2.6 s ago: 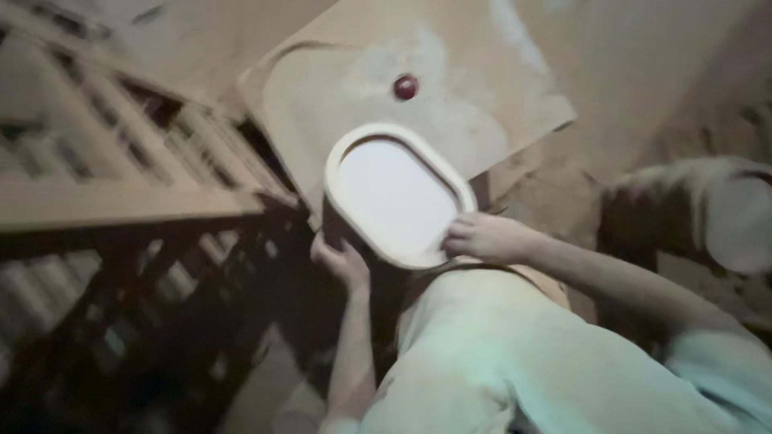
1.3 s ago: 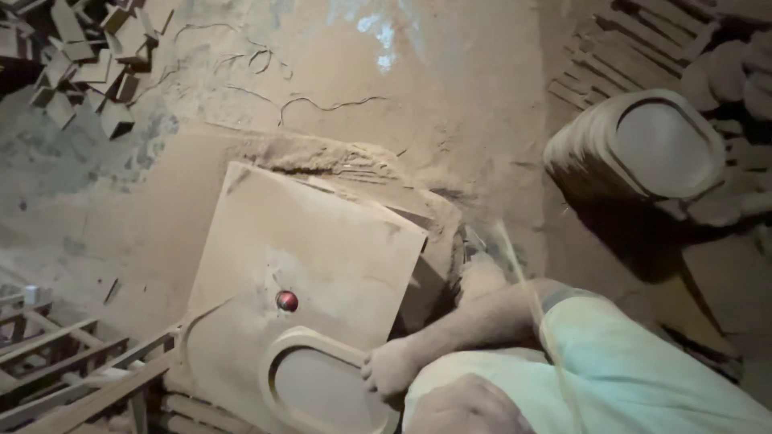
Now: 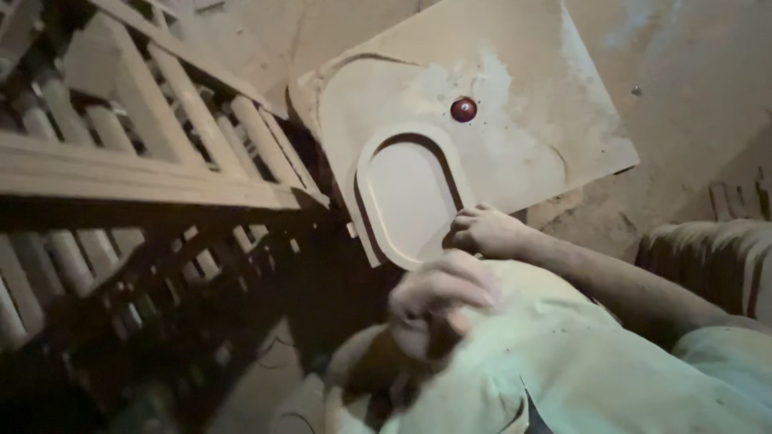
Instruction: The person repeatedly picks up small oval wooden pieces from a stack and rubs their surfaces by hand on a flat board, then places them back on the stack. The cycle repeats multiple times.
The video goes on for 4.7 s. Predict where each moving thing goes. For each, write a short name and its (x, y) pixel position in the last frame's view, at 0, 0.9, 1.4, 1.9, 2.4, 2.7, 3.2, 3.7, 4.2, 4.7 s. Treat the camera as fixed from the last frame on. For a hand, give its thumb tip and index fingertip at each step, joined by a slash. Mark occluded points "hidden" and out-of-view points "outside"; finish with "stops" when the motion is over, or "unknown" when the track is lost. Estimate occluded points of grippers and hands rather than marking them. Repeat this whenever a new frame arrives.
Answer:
oval wooden tray: (414, 197) (415, 199) (415, 199) (415, 199) (417, 201) (426, 191) (425, 179) (427, 162) (427, 153) (424, 150)
left hand: (478, 328)/(494, 306) (346, 210)/(327, 203) (376, 211)/(369, 206) (380, 228)/(372, 227) (400, 230)/(374, 205) (394, 222)/(371, 202) (401, 222)/(388, 196) (397, 216)/(391, 202) (392, 210)/(385, 199) (392, 211)/(383, 200)
right hand: (472, 259)/(454, 246) (503, 215)/(494, 197) (617, 101)/(634, 110) (622, 107)/(631, 108) (534, 181)/(531, 162) (436, 235)/(423, 191) (404, 209)/(410, 161) (403, 194)/(411, 149) (400, 186)/(404, 145) (397, 186)/(397, 142)

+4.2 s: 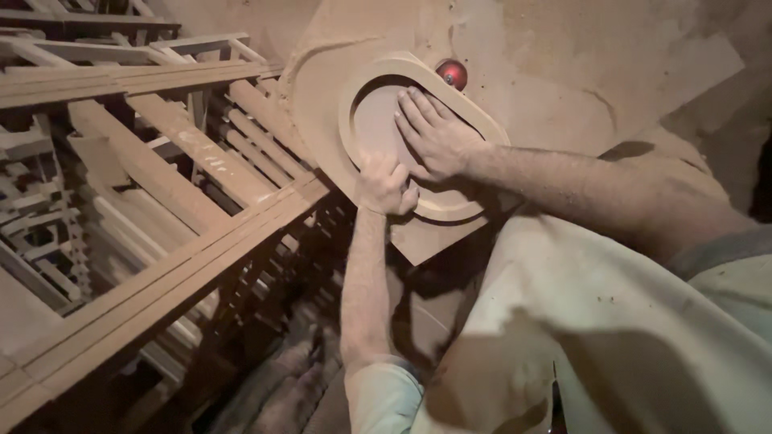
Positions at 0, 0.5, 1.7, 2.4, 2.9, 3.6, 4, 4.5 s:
oval wooden tray: (422, 136) (417, 131) (404, 139) (406, 148) (410, 153) (438, 157) (427, 160) (436, 164)
left hand: (412, 185)/(401, 177) (413, 183)/(400, 176) (427, 190)/(409, 187) (440, 189)/(427, 193) (444, 182)/(434, 193) (414, 193)/(387, 166) (392, 192)/(374, 151) (403, 197)/(381, 168)
right hand: (411, 160)/(402, 110) (408, 161)/(393, 109) (413, 174)/(375, 132) (415, 182)/(370, 158) (399, 172)/(379, 163) (435, 181)/(420, 129) (425, 189)/(399, 140) (436, 196)/(402, 150)

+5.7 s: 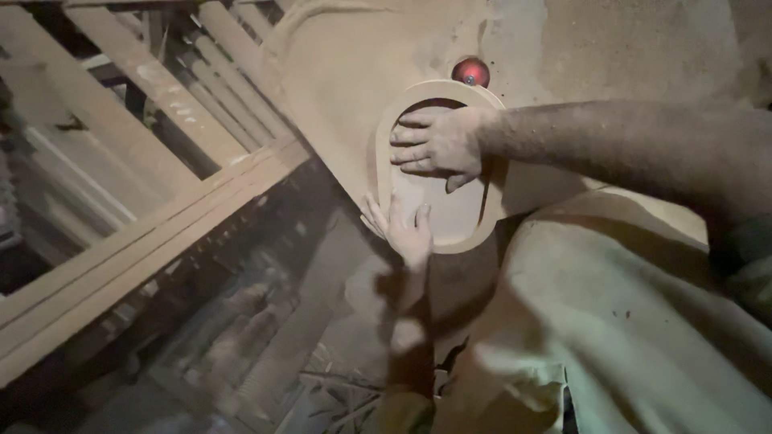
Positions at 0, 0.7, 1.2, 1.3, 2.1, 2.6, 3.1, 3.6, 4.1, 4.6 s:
oval wooden tray: (440, 166) (452, 157) (455, 161) (455, 159) (451, 164) (451, 159) (437, 146) (432, 132) (462, 141) (432, 126)
left hand: (428, 206)/(397, 192) (450, 198)/(411, 184) (462, 219)/(438, 168) (466, 218)/(438, 170) (482, 214)/(432, 175) (495, 203)/(434, 179) (478, 187)/(421, 166) (461, 173)/(394, 146) (447, 201)/(420, 161) (404, 192)/(395, 160)
right hand: (457, 191)/(399, 168) (437, 188)/(424, 136) (440, 178)/(422, 135) (439, 181)/(421, 137) (431, 186)/(403, 137) (437, 192)/(396, 152) (424, 176)/(382, 142) (417, 165)/(402, 110) (453, 182)/(437, 123) (421, 165)/(407, 102)

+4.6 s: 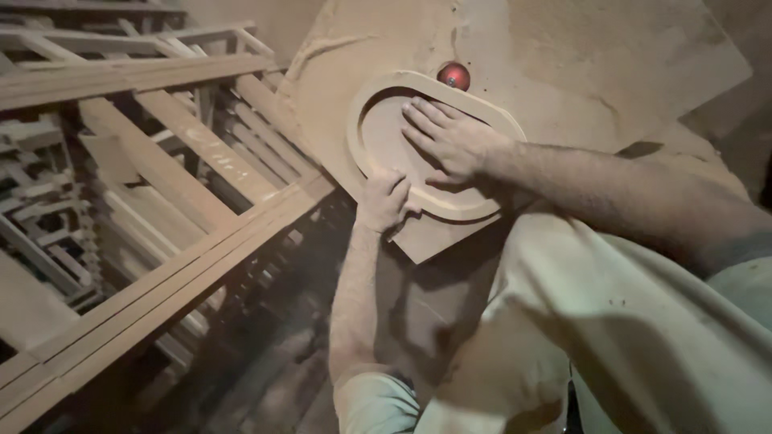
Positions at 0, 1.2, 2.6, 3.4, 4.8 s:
oval wooden tray: (437, 145) (434, 171) (442, 166) (449, 168) (464, 179)
left hand: (420, 210)/(408, 181) (445, 222)/(432, 218) (492, 209)/(479, 207) (425, 201)/(402, 149) (474, 211)/(426, 198)
right hand: (429, 180)/(408, 125) (437, 195)/(395, 169) (440, 191)/(420, 140) (435, 194)/(409, 142) (464, 193)/(414, 183)

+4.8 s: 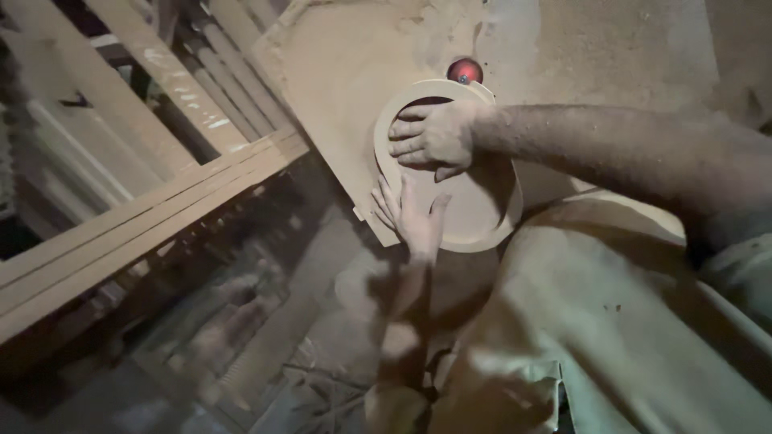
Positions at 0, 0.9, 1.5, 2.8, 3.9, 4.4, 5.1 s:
oval wooden tray: (448, 165) (468, 158) (467, 153) (405, 113) (388, 97) (386, 90) (397, 139)
left hand: (450, 198)/(406, 176) (457, 209)/(450, 184) (459, 211)/(451, 211) (428, 167)/(417, 163) (332, 90)/(305, 62) (383, 132)/(330, 125) (383, 189)/(360, 204)
right hand: (446, 181)/(398, 161) (438, 169)/(424, 124) (427, 166)/(410, 116) (373, 122)/(355, 78) (388, 120)/(364, 75) (408, 96)/(368, 83) (424, 95)/(409, 86)

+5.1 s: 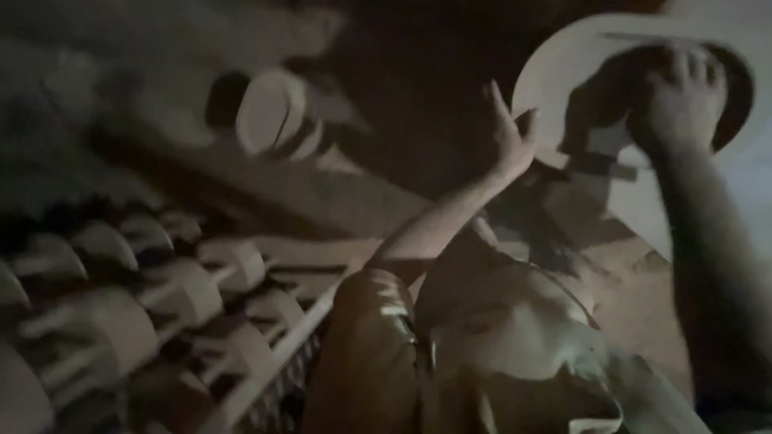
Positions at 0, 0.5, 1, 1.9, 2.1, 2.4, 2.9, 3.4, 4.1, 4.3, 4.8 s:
oval wooden tray: (633, 94) (397, 184) (263, 135) (264, 120) (264, 120) (264, 120) (264, 120) (264, 120) (264, 120) (264, 120) hidden
oval wooden tray: hidden hidden hidden hidden hidden outside outside outside outside (676, 278) (651, 180)
left hand: (537, 99)/(488, 73) (359, 205)/(357, 202) (256, 166)/(256, 163) (339, 154)/(338, 162) (384, 185)/(382, 176) (429, 241)/(432, 230) outside outside (596, 392)/(605, 362) (576, 272)/(566, 238) (573, 145)/(576, 109)
right hand: (639, 96)/(645, 74) (517, 212)/(514, 186) (493, 280)/(511, 266) (443, 322)/(456, 326) (466, 332)/(480, 341) (534, 381)/(539, 393) (566, 395)/(567, 399) (568, 397)/(565, 399) (601, 409)/(617, 411) (565, 315)/(584, 303) (597, 158)/(638, 131)

